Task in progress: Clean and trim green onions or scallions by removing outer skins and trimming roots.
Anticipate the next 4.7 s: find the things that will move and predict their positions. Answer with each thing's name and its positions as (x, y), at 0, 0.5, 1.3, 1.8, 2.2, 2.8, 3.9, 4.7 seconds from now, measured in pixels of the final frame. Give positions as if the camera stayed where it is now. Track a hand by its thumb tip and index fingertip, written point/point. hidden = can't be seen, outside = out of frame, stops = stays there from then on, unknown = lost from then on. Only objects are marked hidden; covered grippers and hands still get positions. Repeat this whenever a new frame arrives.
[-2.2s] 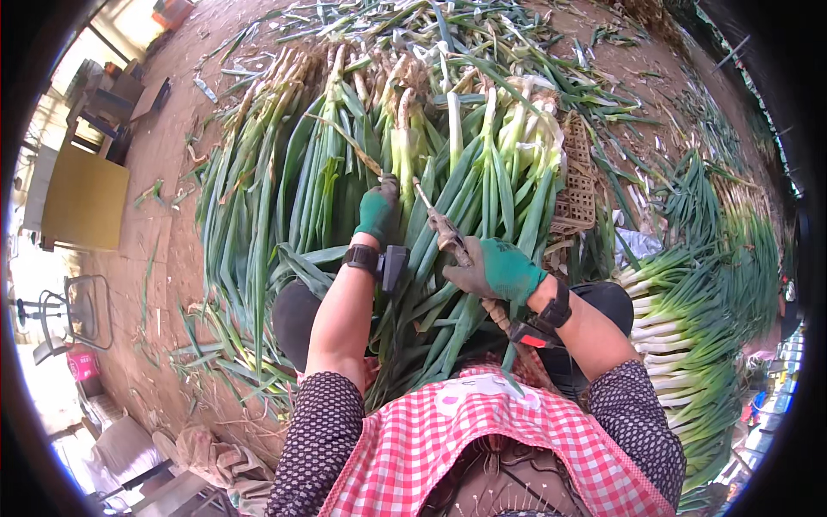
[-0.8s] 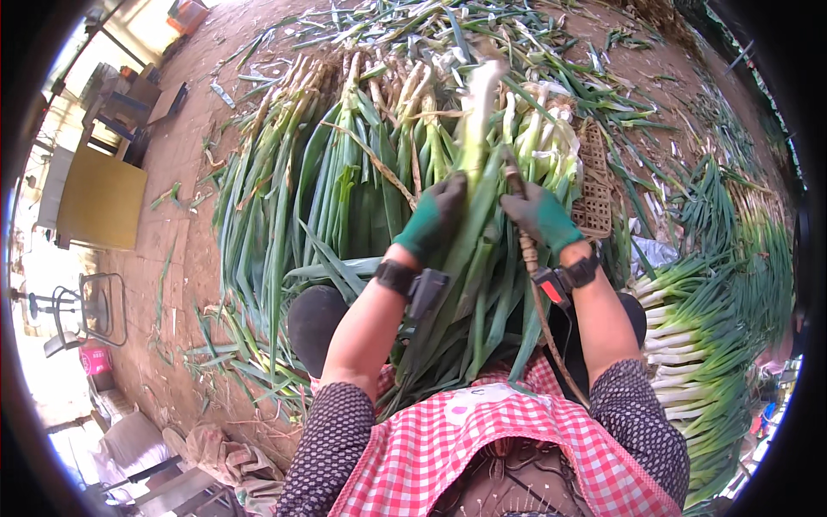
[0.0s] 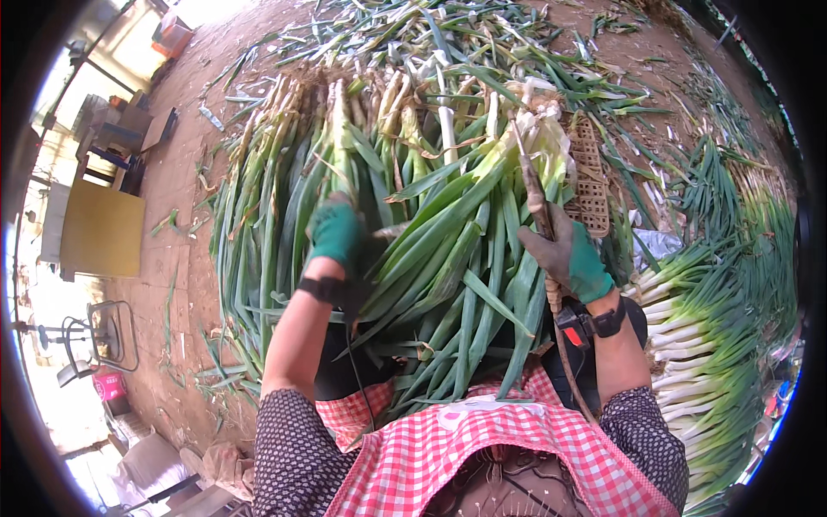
air nozzle gun with hose: (538, 207) (478, 220) (517, 236) (479, 246) (473, 236) (472, 162) (512, 186) (435, 169)
small bunch of green onions: (341, 162) (342, 155) (482, 185) (461, 177) (438, 182) (443, 187) (461, 194) (501, 165)
left hand: (359, 216)/(340, 205) (359, 171)/(335, 168) (459, 197)/(460, 193) (439, 187)/(437, 193) (429, 189)/(422, 200) (427, 195)/(422, 208) (461, 212)/(453, 210) (457, 249)/(447, 245)
right hand: (527, 231)/(538, 214) (478, 261)/(487, 233) (506, 267)/(522, 256) (477, 280)/(498, 267) (469, 267)/(493, 252) (465, 178)/(482, 180) (499, 219)/(515, 220) (441, 200)/(450, 191)

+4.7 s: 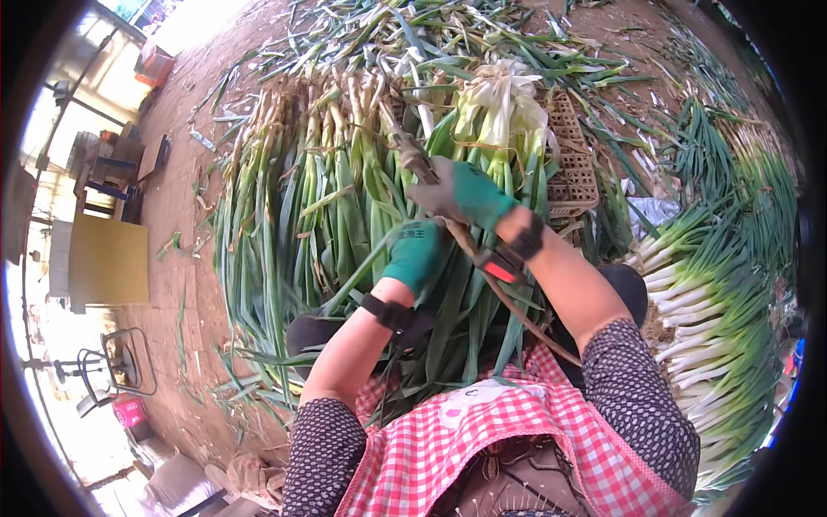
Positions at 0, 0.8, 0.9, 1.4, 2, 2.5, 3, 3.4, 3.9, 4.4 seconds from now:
air nozzle gun with hose: (413, 159) (421, 228) (421, 229) (403, 226) (364, 166) (359, 149) (399, 215) (424, 195) (588, 171) (555, 148)
green onion: (372, 168) (375, 153) (372, 159) (366, 180) (358, 188) (362, 179) (358, 206) (328, 219) (336, 181) (312, 189)
green onion: hidden hidden hidden hidden hidden hidden hidden hidden (497, 167) (481, 158)
left hand: (447, 234)/(437, 232) (395, 205)/(389, 190) (398, 203)/(387, 196) (378, 208)/(373, 192) (373, 202)/(379, 208) (373, 202)/(388, 205) (368, 209)/(370, 196) (365, 222)/(369, 208) (355, 192)/(338, 193) (323, 197)/(326, 197)
right hand: (421, 187)/(431, 178) (429, 265)/(447, 241) (427, 261)/(446, 238) (413, 255)/(439, 246) (373, 188)/(387, 179) (364, 165)/(378, 157) (416, 251)/(427, 230) (471, 231)/(473, 203) (581, 185)/(594, 180) (486, 148)/(493, 146)

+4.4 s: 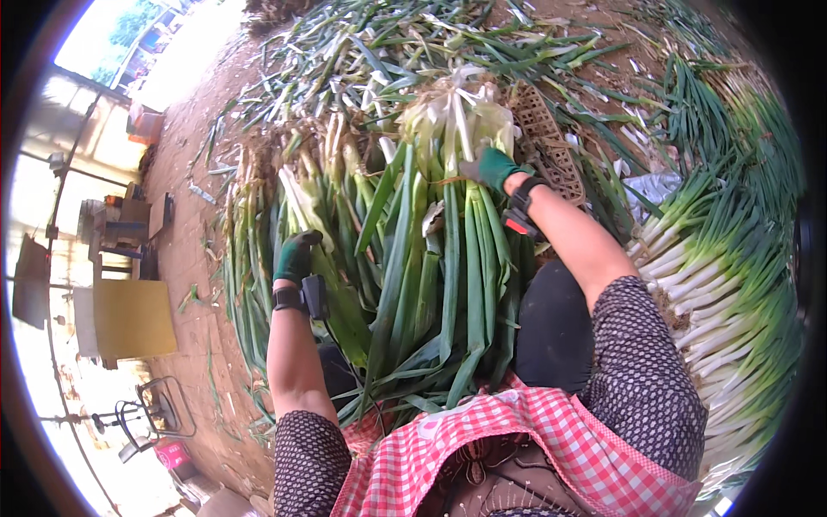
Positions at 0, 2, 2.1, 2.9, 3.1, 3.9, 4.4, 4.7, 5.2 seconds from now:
green onion: (308, 233) (328, 377) (349, 362) (321, 364) (225, 349) (154, 354) (443, 346) (782, 187) (739, 394)
green onion: (470, 174) (345, 362) (362, 353) (343, 366) (249, 339) (167, 339) (395, 301) hidden (737, 385)
peeled onion skins and leaves: hidden (689, 137) (566, 243) (667, 152) (721, 307) outside hidden hidden hidden
left hand: (322, 237)/(325, 236) (364, 337)/(366, 322) (394, 320)/(392, 316) (352, 339)/(360, 325) (215, 297)/(228, 285) (175, 339)/(162, 325) (481, 283)/(514, 258) (680, 210)/(744, 164) (408, 258)/(401, 239)
right hand: (470, 165)/(478, 162) (661, 57)/(643, 18) (522, 210)/(484, 159) (677, 109)/(682, 93) (742, 288)/(750, 278) (360, 58)/outside (524, 312)/(525, 281) (768, 308)/(770, 292) (716, 402)/(712, 405)

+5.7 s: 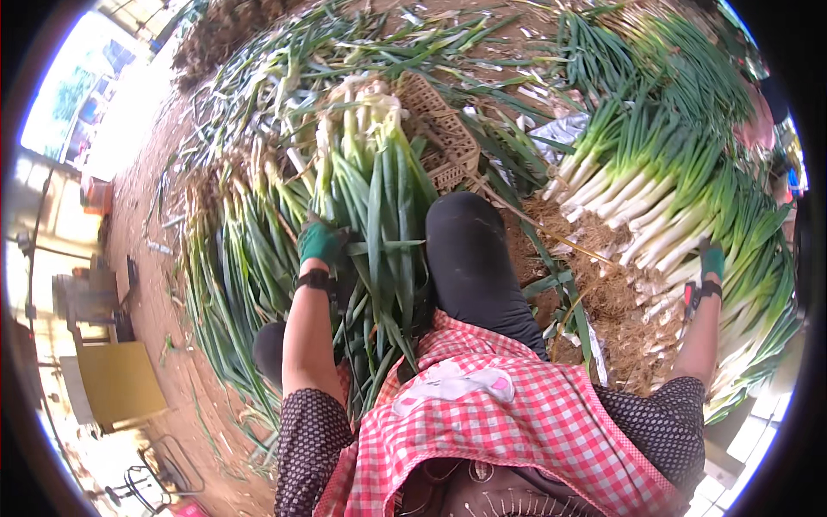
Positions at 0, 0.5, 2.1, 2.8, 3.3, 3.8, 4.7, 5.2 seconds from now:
green onion: (323, 194) (303, 206) (230, 311) (258, 302) (238, 257) (199, 181) (170, 247) (191, 246)
green onion: hidden hidden (355, 157) (355, 157) (358, 113) (172, 194) (187, 239) (204, 234)
peeled onion skin and leaf: hidden hidden (572, 55) (293, 61) hidden hidden hidden hidden
peeled onion skins and leaves: hidden hidden hidden hidden hidden hidden (334, 83) (474, 5)
left hand: (344, 231)/(305, 217) (297, 257)/(307, 246) (243, 311)/(233, 310) (273, 288)/(276, 290) (246, 260)/(254, 264) (214, 182)/(195, 151) (187, 254)/(205, 186) (211, 249)/(234, 222)
right hand: (695, 234)/(701, 239) (322, 173)/(327, 173) (587, 44)/(593, 47) (407, 93)/(398, 88) (355, 129)/(350, 127) (225, 245)/(212, 214) (273, 80)/(293, 80) outside

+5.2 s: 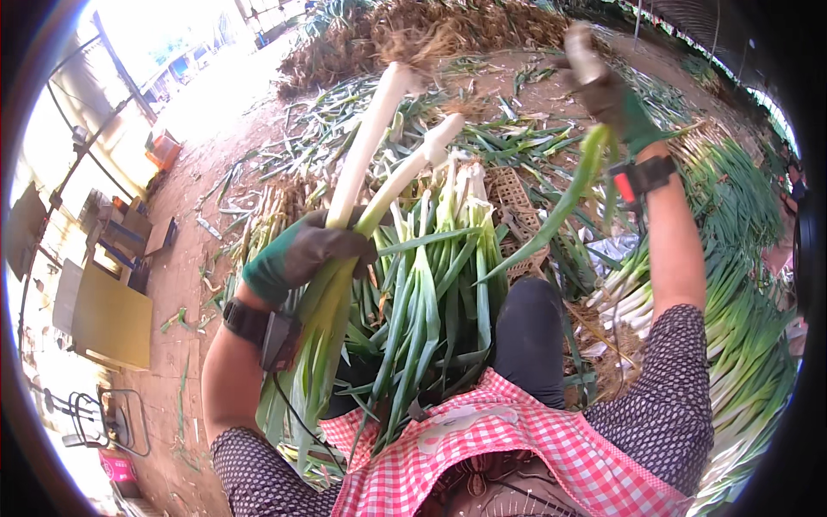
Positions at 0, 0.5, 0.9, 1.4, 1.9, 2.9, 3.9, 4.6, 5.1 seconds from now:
green onion: (333, 233) (362, 242) (370, 256) (253, 317) (296, 319) (764, 337) hidden hidden hidden
green onion: (366, 226) (383, 240) (376, 259) (261, 319) (304, 326) (766, 341) hidden hidden hidden
peeled onion skins and leaves: (600, 132) (553, 134) (520, 187) (657, 379) (430, 30) hidden hidden hidden hidden
loose onion sheaths with leaves: hidden hidden hidden hidden hidden (402, 231) (398, 225) (376, 246) (239, 148)
pair of green onions: hidden hidden hidden hidden hidden hidden (452, 218) (425, 247) (432, 250)
left hand: (363, 242)/(378, 231) (385, 259)/(391, 267) (381, 283)/(383, 263) (257, 330)/(254, 314) (308, 326)/(304, 315) (411, 258)/(406, 233) (418, 272)/(417, 264) (378, 272)/(386, 277) (305, 93)/(299, 93)
right hand: (570, 85)/(556, 64) (534, 95)/(527, 95) (503, 159)/(494, 150) (677, 367)/(683, 366) (405, 96)/(403, 66) (744, 352)/(761, 348) (615, 264)/(610, 256) (409, 251)/(406, 264) (421, 265)/(428, 275)

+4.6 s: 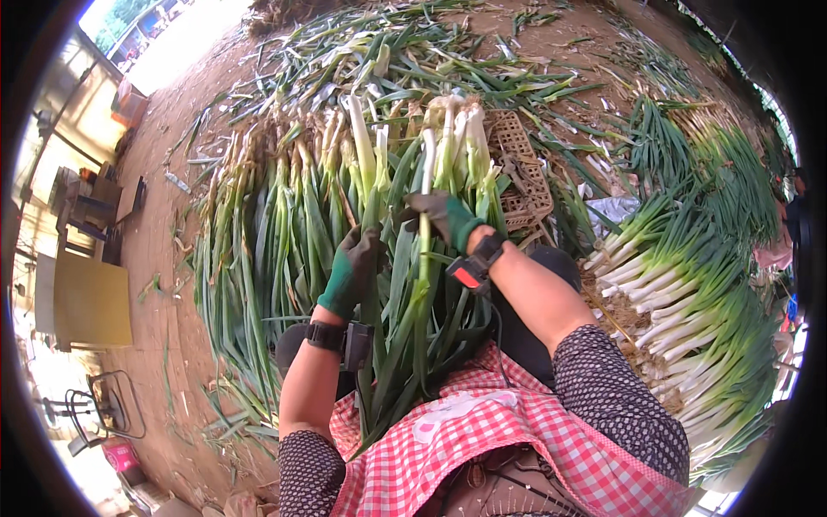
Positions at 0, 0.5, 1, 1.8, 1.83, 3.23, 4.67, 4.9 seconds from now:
loose onion sheaths with leaves: (372, 194) (204, 81) (403, 170) hidden hidden hidden hidden hidden
pair of green onions: (433, 200) (440, 202) (453, 180) (413, 99) (409, 98) (347, 279) (240, 261) (297, 273)
peeled onion skin and leaf: hidden hidden hidden hidden hidden (472, 185) (688, 313) (663, 144)
left hand: (374, 227)/(383, 231) (291, 7)/(282, 9) (366, 146)/(364, 148) (394, 85)/(397, 87) (397, 96)/(404, 91) (363, 311)/(375, 265) (253, 271)/(242, 246) (304, 281)/(302, 257)
right hand: (410, 200)/(405, 215) (423, 217)/(429, 227) (434, 181)/(450, 172) (431, 73)/(409, 100) (423, 68)/(399, 102) (489, 141)/(453, 138) (724, 309)/(722, 316) (639, 137)/(641, 120)

